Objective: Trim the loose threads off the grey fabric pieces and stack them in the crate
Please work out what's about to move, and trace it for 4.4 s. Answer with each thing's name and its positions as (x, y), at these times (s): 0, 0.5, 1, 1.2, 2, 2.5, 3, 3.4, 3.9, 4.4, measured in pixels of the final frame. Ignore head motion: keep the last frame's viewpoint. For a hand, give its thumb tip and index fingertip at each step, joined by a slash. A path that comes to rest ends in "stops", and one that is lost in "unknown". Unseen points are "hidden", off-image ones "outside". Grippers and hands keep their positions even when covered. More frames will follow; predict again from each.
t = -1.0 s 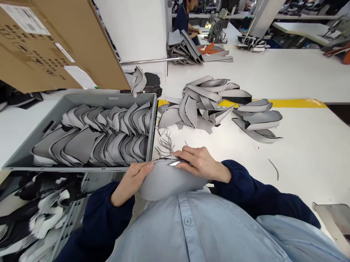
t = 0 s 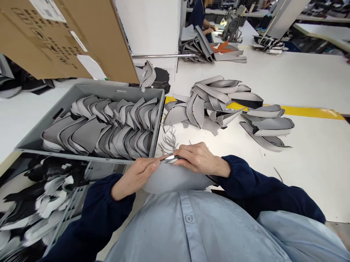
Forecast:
thread snips with blue handles: (172, 158) (167, 163) (157, 170) (154, 166) (189, 141) (179, 106) (178, 114) (180, 145) (182, 153) (178, 154)
curved grey fabric piece: (174, 177) (175, 180) (175, 182) (173, 179) (94, 133) (97, 135) stops
curved grey fabric piece: (176, 114) (176, 114) (176, 114) (176, 114) (176, 114) (176, 118) (170, 114) (166, 150) (168, 176) (167, 173)
left hand: (162, 161)/(168, 169) (154, 152)/(171, 166) (149, 142)/(168, 171) (147, 139)/(163, 169) (100, 128)/(106, 130) (93, 138)/(88, 136) (151, 138)/(141, 121) (158, 146)/(164, 134) (152, 157)/(157, 166) (151, 155)/(140, 166)
right hand: (175, 164)/(175, 156) (168, 169)/(170, 158) (159, 175)/(157, 161) (155, 171)/(155, 160) (186, 141)/(189, 142) (177, 114)/(178, 116) (180, 118)/(176, 115) (181, 143)/(172, 142) (175, 158)/(178, 160) (176, 157)/(174, 149)

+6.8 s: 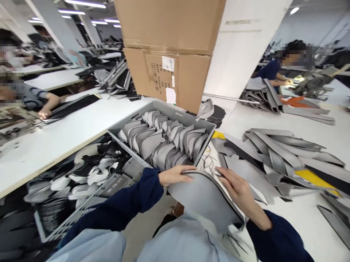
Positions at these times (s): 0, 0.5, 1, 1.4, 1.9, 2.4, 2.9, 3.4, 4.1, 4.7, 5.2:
thread snips with blue handles: (220, 175) (223, 190) (215, 190) (207, 190) (253, 188) (233, 204) (236, 207) (238, 209) (229, 205) (228, 203) (220, 206)
curved grey fabric piece: (203, 196) (156, 143) stops
curved grey fabric piece: (249, 177) (249, 177) (249, 177) (249, 177) (240, 173) (220, 178) (214, 191) (213, 226) (215, 222) (221, 222) (221, 226)
left hand: (194, 175)/(195, 171) (153, 148)/(150, 146) (180, 165)/(182, 158) (201, 176)/(202, 184) (212, 200)/(219, 188) (224, 185)/(227, 178) (211, 198)/(219, 184) (202, 198)/(195, 207) (207, 193)/(196, 201) (210, 201)/(204, 210) (220, 202)/(220, 210)
right hand: (220, 181)/(214, 172) (219, 189)/(220, 190) unknown

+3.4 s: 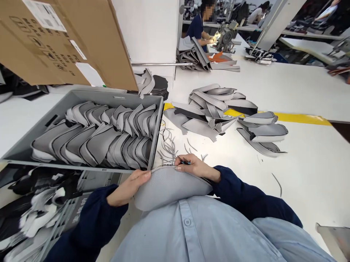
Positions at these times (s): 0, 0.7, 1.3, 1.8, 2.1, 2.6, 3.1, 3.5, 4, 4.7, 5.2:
thread snips with blue handles: (184, 162) (177, 164) (175, 163) (169, 169) (164, 174) (180, 145) (185, 157) (190, 144) (193, 153) (204, 131) (207, 164)
curved grey fabric piece: (171, 186) (168, 184) (170, 181) (167, 185) (165, 187) (168, 172) (163, 167) (166, 159) (107, 146) (112, 138) (110, 146)
curved grey fabric piece: (200, 129) (200, 129) (200, 129) (200, 129) (200, 129) (200, 129) (200, 129) (200, 129) (200, 129) (194, 130) (189, 165)
left hand: (153, 172)/(152, 182) (154, 166)/(151, 177) (159, 171)/(160, 180) (163, 167)/(170, 172) (163, 161)/(169, 173) (159, 175)/(164, 157) (144, 175)/(159, 162) (138, 154)/(143, 143) (104, 150)/(103, 144) (118, 146)/(116, 143) (173, 154)/(177, 140)
right hand: (175, 168)/(176, 169) (177, 168)/(176, 160) (175, 167)/(173, 160) (171, 174)/(171, 165) (167, 179)/(167, 168) (179, 150)/(174, 143) (178, 160)/(176, 158) (185, 147)/(184, 148) (192, 154)/(194, 156) (201, 132)/(203, 132) (201, 164)/(207, 169)

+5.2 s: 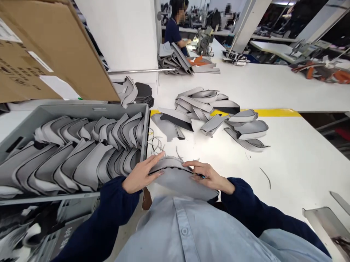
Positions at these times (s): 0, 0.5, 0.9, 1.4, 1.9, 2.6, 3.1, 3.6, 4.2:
thread snips with blue handles: (198, 175) (185, 176) (174, 181) (176, 180) (176, 181) (172, 182) (162, 190) (160, 193) (149, 170)
curved grey fabric piece: (179, 180) (166, 204) (165, 207) (166, 209) (165, 210) (168, 207) (166, 209) (163, 216) (151, 198)
left hand: (162, 169)/(165, 153) (152, 187)/(149, 203) (149, 190)/(148, 206) (151, 191)/(146, 208) (149, 193)/(142, 210) (154, 194)/(158, 198) (154, 195)/(164, 179) (145, 182)/(169, 194) (135, 190)/(147, 177)
right hand: (192, 176)/(198, 180) (182, 187)/(176, 169) (172, 186)/(171, 177) (174, 186)/(173, 177) (177, 186)/(176, 177) (173, 186)/(170, 179) (167, 195)/(167, 182) (160, 201)/(161, 187) (152, 168)/(150, 165)

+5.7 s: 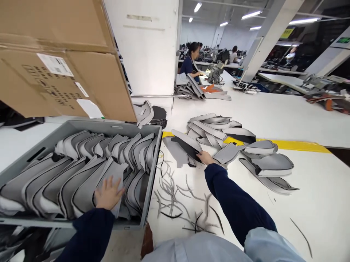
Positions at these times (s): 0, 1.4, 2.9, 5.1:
thread snips with blue handles: (198, 154) hidden (184, 256) (196, 232)
curved grey fabric piece: (111, 183) (113, 191) stops
grey fabric piece with black underside: (184, 148) (193, 260) outside outside
left hand: (124, 188)/(123, 180) (162, 242)/(168, 226) outside (159, 231)/(158, 244)
right hand: (196, 153)/(199, 151) (200, 248)/(204, 255) outside/(189, 256) (199, 241)/(195, 223)

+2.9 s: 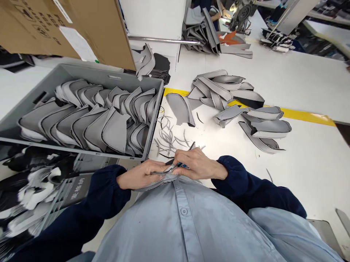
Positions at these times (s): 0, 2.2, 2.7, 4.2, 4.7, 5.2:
thread snips with blue handles: (172, 164) (184, 154) (186, 154) (173, 157) (165, 163) (154, 150)
grey fabric piece with black underside: (164, 177) (169, 172) (169, 171) (169, 172) (165, 176) (155, 168)
left hand: (168, 176)/(174, 181) (153, 151)/(153, 162) (155, 151)/(154, 161) (165, 171)/(175, 161) (161, 179)/(169, 173) (152, 163)/(159, 159)
right hand: (172, 171)/(175, 166) (184, 157)/(183, 149) (187, 157)/(186, 150) (176, 162)/(175, 154) (167, 168)/(166, 157) (158, 152)/(157, 149)

